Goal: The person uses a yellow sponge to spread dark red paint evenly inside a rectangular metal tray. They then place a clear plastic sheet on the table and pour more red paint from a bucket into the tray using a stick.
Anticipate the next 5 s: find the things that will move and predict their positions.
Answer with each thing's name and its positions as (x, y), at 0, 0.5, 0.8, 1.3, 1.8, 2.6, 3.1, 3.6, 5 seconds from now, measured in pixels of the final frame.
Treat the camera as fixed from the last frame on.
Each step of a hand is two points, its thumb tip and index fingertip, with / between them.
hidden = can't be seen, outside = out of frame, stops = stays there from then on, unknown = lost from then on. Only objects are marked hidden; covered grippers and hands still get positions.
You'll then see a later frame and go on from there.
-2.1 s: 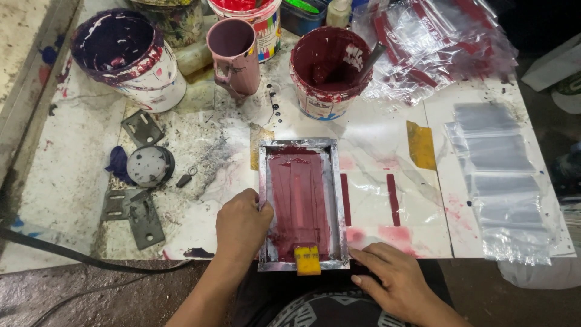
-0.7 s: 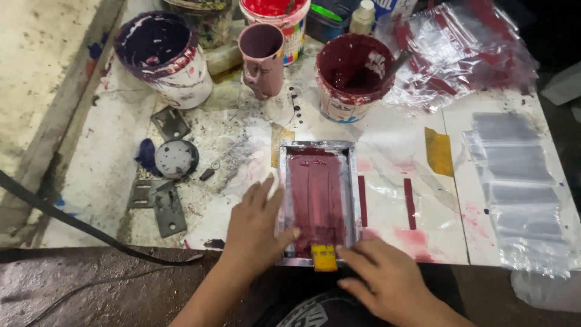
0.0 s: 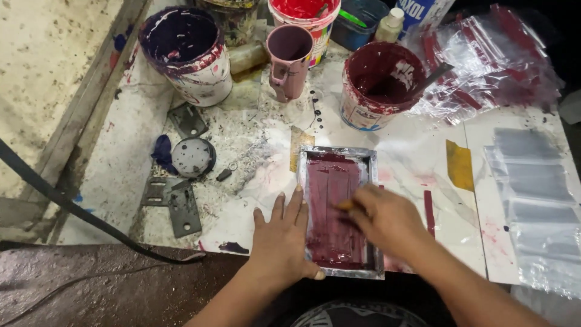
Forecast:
yellow squeegee: (346, 206) (346, 211) (347, 213) (347, 218) (334, 166) (342, 192) (332, 171) (344, 165) (345, 253)
right hand: (345, 211)/(352, 215) (325, 155)/(331, 158) (323, 177)/(334, 193) (341, 216)/(351, 225) (344, 164)/(350, 174) (346, 197)/(346, 193) (335, 172)/(336, 169) (345, 168)/(341, 156) (347, 257)/(348, 256)

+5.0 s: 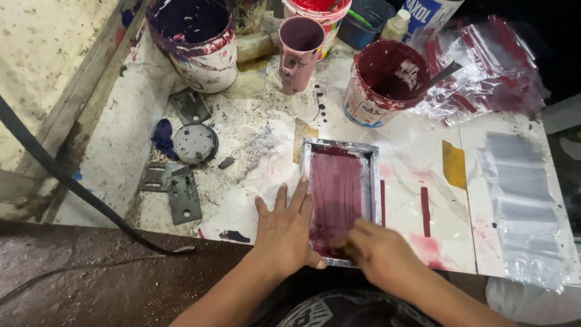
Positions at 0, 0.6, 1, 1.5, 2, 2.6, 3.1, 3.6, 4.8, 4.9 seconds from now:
metal screen-printing frame with red paint: (339, 202) (341, 206) (340, 205) (340, 205) (339, 202) (339, 205) (340, 205) (338, 206) (237, 167) (236, 160)
yellow squeegee: (345, 245) (345, 153) (339, 161) (334, 151) (336, 251) (233, 208) stops
left hand: (326, 268)/(309, 193) (323, 269)/(306, 195) (324, 269)/(307, 195) (324, 268)/(307, 195) (324, 268)/(307, 193) (320, 241)/(307, 194) (310, 200)/(287, 193) (307, 203)/(294, 214) (187, 165)/(187, 172) (188, 152)/(187, 159)
right hand: (349, 249)/(349, 247) (345, 156)/(344, 142) (337, 163)/(336, 155) (338, 151)/(344, 153) (343, 263)/(333, 252) (378, 270)/(381, 251) (465, 239)/(466, 226) stops

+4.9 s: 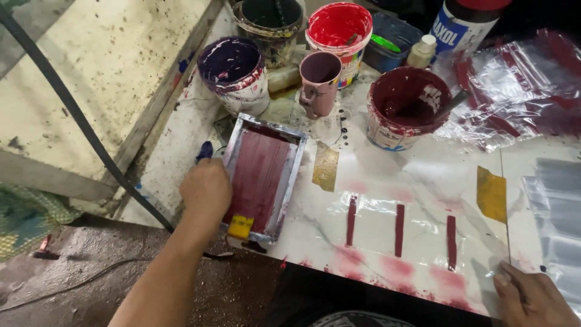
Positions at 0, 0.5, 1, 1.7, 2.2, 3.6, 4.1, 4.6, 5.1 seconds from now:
metal screen-printing frame with red paint: (260, 178) (258, 174) (243, 165) stops
clear plastic sheet with red stripes: (399, 230) (399, 230) (399, 230) (398, 230) (445, 202) (537, 73) (511, 74) stops
blank clear plastic sheet: (562, 229) (562, 229) (562, 229) (562, 229) (562, 229) (562, 229) (562, 229) (562, 229) outside
left hand: (220, 170)/(219, 176) (219, 167)/(221, 171) (322, 202)/(315, 196) (328, 208)/(322, 213) (367, 191)/(358, 197) (476, 38)/(469, 42) (515, 128)/(524, 123) (569, 246)/(555, 236) outside/(562, 240)
right hand: (502, 278)/(503, 264) (503, 274)/(508, 264) (500, 269)/(506, 258) (497, 262)/(496, 260) (565, 243)/(566, 242) outside outside outside outside

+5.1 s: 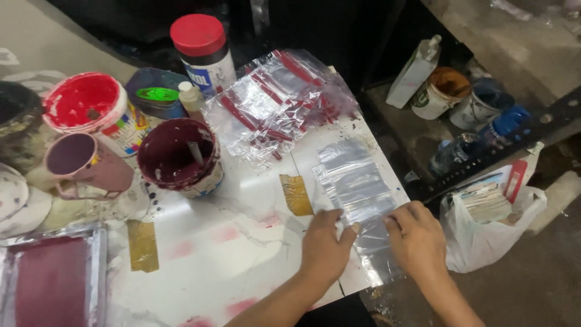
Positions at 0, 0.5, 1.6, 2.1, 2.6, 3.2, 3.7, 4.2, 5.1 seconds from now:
blank clear plastic sheet: (367, 211) (363, 209) (365, 203) (361, 217) (363, 217) (362, 214) (299, 253) (242, 276) (238, 272)
left hand: (355, 224)/(344, 212) (332, 259)/(325, 244) (316, 261)/(309, 249) (363, 206)/(365, 219) (370, 199)/(368, 197) (304, 158)/(298, 157) (208, 260)/(214, 234) (156, 312)/(162, 290) (147, 312)/(155, 288)
right hand: (388, 220)/(389, 217) (378, 226)/(384, 225) (383, 224)/(385, 222) (378, 229)/(378, 226) (387, 264)/(398, 232) (417, 249)/(409, 257) (377, 236)/(380, 221) (312, 252)/(307, 245) (314, 239)/(311, 233)

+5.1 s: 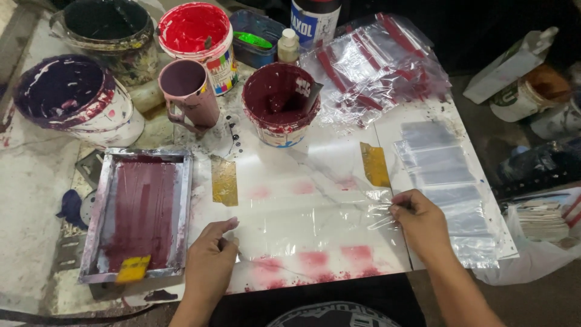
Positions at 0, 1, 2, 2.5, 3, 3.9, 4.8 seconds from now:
left hand: (232, 241)/(237, 222) (235, 238)/(236, 220) (232, 238)/(228, 219) (268, 251)/(254, 222) (276, 261)/(257, 230) (267, 262)/(251, 232) (273, 261)/(255, 229)
right hand: (394, 209)/(391, 204) (393, 210)/(389, 204) (395, 211)/(393, 201) (391, 229)/(390, 213) (373, 242)/(375, 226) stops

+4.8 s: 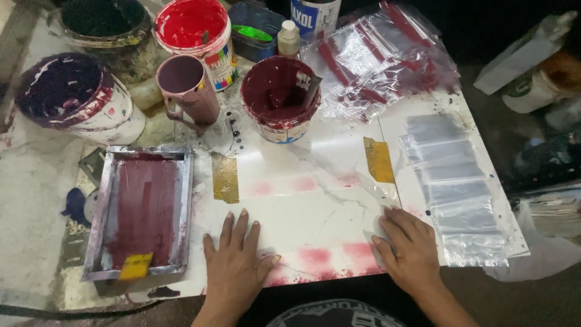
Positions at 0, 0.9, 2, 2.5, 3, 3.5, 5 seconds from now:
right hand: (376, 237)/(382, 222) (383, 233)/(386, 220) (370, 237)/(382, 213) (374, 231)/(385, 201) (370, 226)/(379, 195) (371, 224)/(379, 194) (375, 224)/(381, 210)

